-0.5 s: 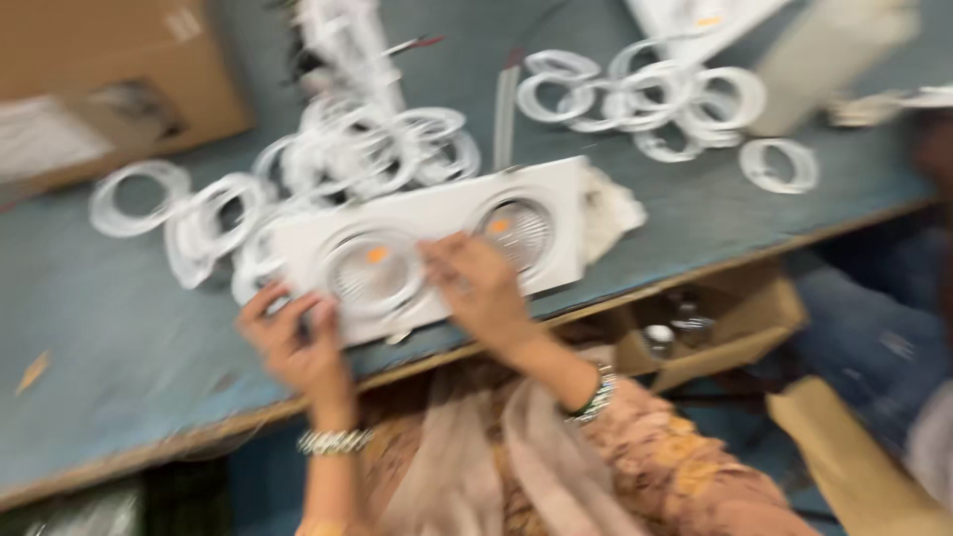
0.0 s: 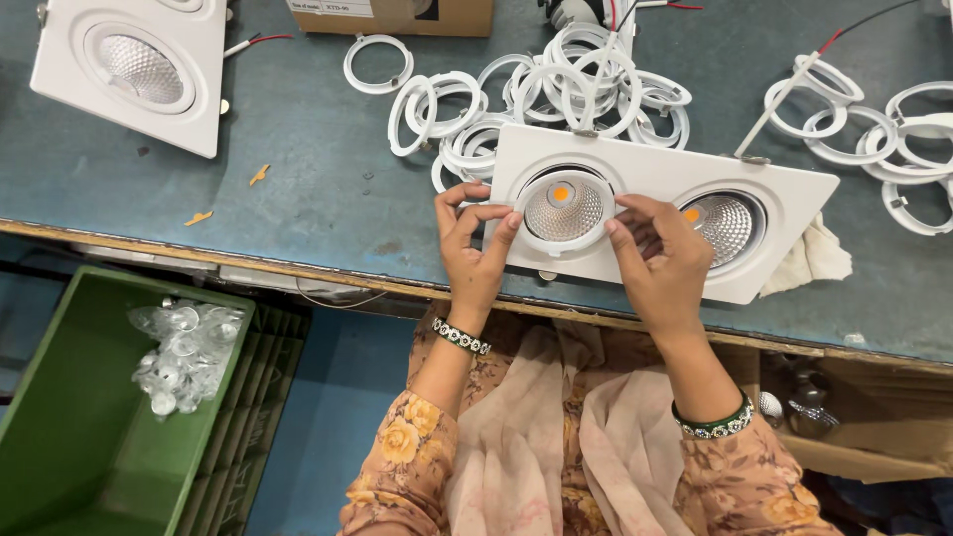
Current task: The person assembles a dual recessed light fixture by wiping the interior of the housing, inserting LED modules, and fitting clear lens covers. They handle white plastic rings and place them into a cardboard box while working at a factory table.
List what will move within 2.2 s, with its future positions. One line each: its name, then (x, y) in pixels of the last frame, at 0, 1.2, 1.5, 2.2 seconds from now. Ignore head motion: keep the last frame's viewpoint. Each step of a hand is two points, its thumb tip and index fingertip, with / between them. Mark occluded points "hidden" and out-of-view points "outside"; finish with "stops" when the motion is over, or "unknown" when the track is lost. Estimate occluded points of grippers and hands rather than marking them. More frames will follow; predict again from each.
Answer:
left hand: (519, 218)/(511, 213) (520, 207)/(512, 201) (522, 207)/(511, 203) (523, 214)/(501, 190)
right hand: (609, 222)/(622, 199) (600, 239)/(619, 221) (600, 239)/(618, 220) (604, 235)/(645, 196)

